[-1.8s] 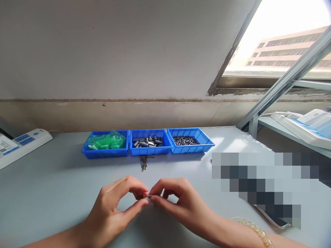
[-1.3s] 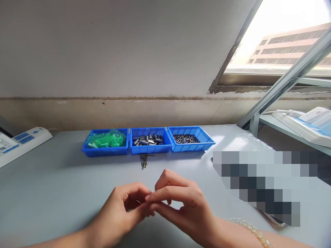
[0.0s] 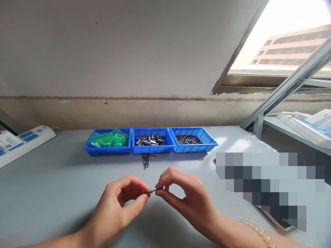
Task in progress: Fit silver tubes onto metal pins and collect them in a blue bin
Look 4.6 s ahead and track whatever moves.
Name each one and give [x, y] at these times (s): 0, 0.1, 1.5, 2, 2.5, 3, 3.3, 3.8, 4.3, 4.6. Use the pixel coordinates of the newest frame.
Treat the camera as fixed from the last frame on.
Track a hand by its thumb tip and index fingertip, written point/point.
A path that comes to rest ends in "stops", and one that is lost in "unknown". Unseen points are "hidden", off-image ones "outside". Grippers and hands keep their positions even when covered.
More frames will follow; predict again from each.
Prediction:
metal pin with sleeve: hidden hidden [151, 190] [151, 186] [153, 202] [153, 189] [153, 183] [169, 156] hidden hidden
left hand: [149, 197]/[150, 199] [147, 199]/[151, 199] [143, 188]/[148, 187] [145, 191]/[147, 191] [154, 202]/[155, 202] [144, 199]/[153, 194] [144, 194]/[151, 192] [135, 178]/[145, 175] [136, 176]/[147, 164] [141, 179]/[147, 179]
right hand: [155, 190]/[155, 195] [154, 190]/[154, 196] [153, 190]/[151, 195] [159, 183]/[158, 190] [155, 200]/[152, 207] [149, 193]/[153, 194] [151, 184]/[155, 198] [170, 160]/[172, 164] [177, 152]/[172, 156] [168, 167]/[162, 170]

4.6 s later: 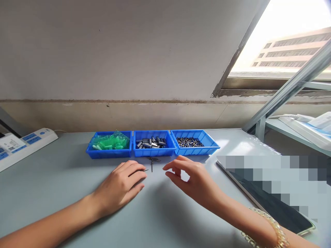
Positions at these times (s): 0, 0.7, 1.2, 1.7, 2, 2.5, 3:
metal pin with sleeve: [145, 170] [152, 193] [156, 191] [157, 198] [157, 198] [183, 139] hidden
left hand: [142, 182]/[148, 182] [145, 192]/[152, 191] [148, 198]/[149, 196] [151, 199]/[153, 205] [150, 202]/[153, 204] [142, 196]/[150, 182] [142, 192]/[148, 189]
right hand: [169, 170]/[164, 173] [157, 190]/[155, 197] [162, 192]/[159, 197] [160, 198]/[160, 207] [160, 196]/[159, 203] [187, 143]/[179, 141] [167, 170]/[163, 174]

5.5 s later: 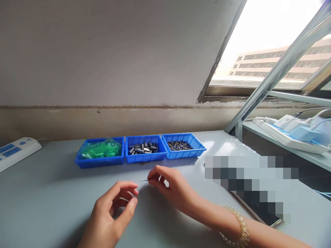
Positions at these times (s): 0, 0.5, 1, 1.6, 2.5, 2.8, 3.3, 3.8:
metal pin with sleeve: [146, 180] [145, 190] [144, 204] [150, 205] hidden hidden hidden hidden
metal pin with sleeve: [144, 163] [144, 163] [144, 163] [144, 163] [144, 188] [144, 198] [145, 201] [147, 204]
left hand: [136, 199]/[139, 193] [155, 230]/[156, 232] [140, 205]/[141, 210] [139, 217]/[152, 200] [141, 172]/[142, 174] [135, 195]/[138, 202] [153, 210]/[152, 219] [147, 211]/[144, 211]
right hand: [152, 180]/[150, 185] [137, 233]/[138, 233] [144, 206]/[146, 208] [145, 203]/[145, 207] [173, 160]/[167, 164] [159, 195]/[152, 193] [152, 204]/[148, 211] [155, 203]/[153, 207]

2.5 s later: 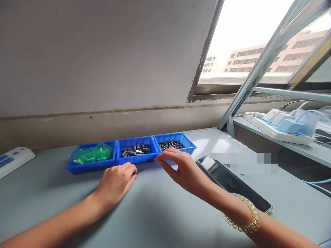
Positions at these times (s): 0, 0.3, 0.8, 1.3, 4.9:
blue plastic bin: [92, 157] [92, 157] [92, 157] [92, 157] [87, 161]
metal pin with sleeve: [132, 191] [133, 200] [132, 203] [130, 205] hidden
left hand: [132, 175]/[134, 177] [125, 197]/[128, 205] [139, 210]/[138, 220] [132, 212]/[130, 213] [83, 150]/[86, 148]
right hand: [161, 161]/[155, 165] [149, 196]/[142, 195] [136, 205]/[131, 212] [140, 204]/[136, 208] unknown

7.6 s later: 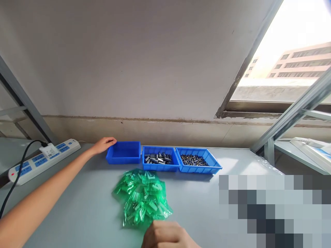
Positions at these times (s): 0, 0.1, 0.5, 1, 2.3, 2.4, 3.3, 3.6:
blue plastic bin: [160, 158] [160, 158] [160, 158] [160, 158] [161, 147] [163, 145] [168, 172] [168, 172]
bunch of green plastic bags: [142, 198] [142, 198] [142, 198] [131, 198] [128, 185] [127, 183] [129, 194] [129, 194]
batch of silver tubes: [158, 158] [158, 158] [158, 158] [158, 158] [158, 148] [160, 147] [166, 170] [164, 175]
left hand: [119, 141]/[119, 139] [120, 143]/[121, 141] [119, 145]/[119, 142] [117, 156]/[119, 149] [160, 222]/[163, 207] [160, 222]/[162, 207] outside outside/[200, 243]

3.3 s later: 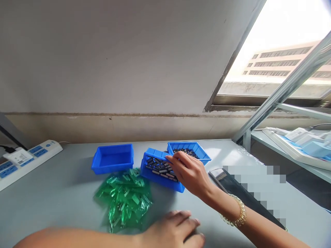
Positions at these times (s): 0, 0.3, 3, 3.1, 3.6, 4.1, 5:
blue plastic bin: [163, 170] [164, 171] [150, 155] stops
blue plastic bin: [189, 152] [189, 152] [189, 152] [188, 154] [200, 151] [172, 175] [174, 172]
batch of silver tubes: [161, 168] [160, 174] [165, 199] stops
batch of metal pins: [187, 152] [187, 152] [187, 152] [186, 154] [196, 150] [170, 175] [178, 195]
left hand: [200, 247]/[199, 241] [195, 241]/[196, 235] outside outside [197, 247]/[204, 237] outside/[204, 244] outside/[202, 230]
right hand: [172, 161]/[167, 162] [172, 168]/[165, 165] [170, 140]/[168, 138] [179, 145]/[178, 143] [203, 140]/[202, 144] [182, 161]/[171, 159] [187, 179]/[173, 172]

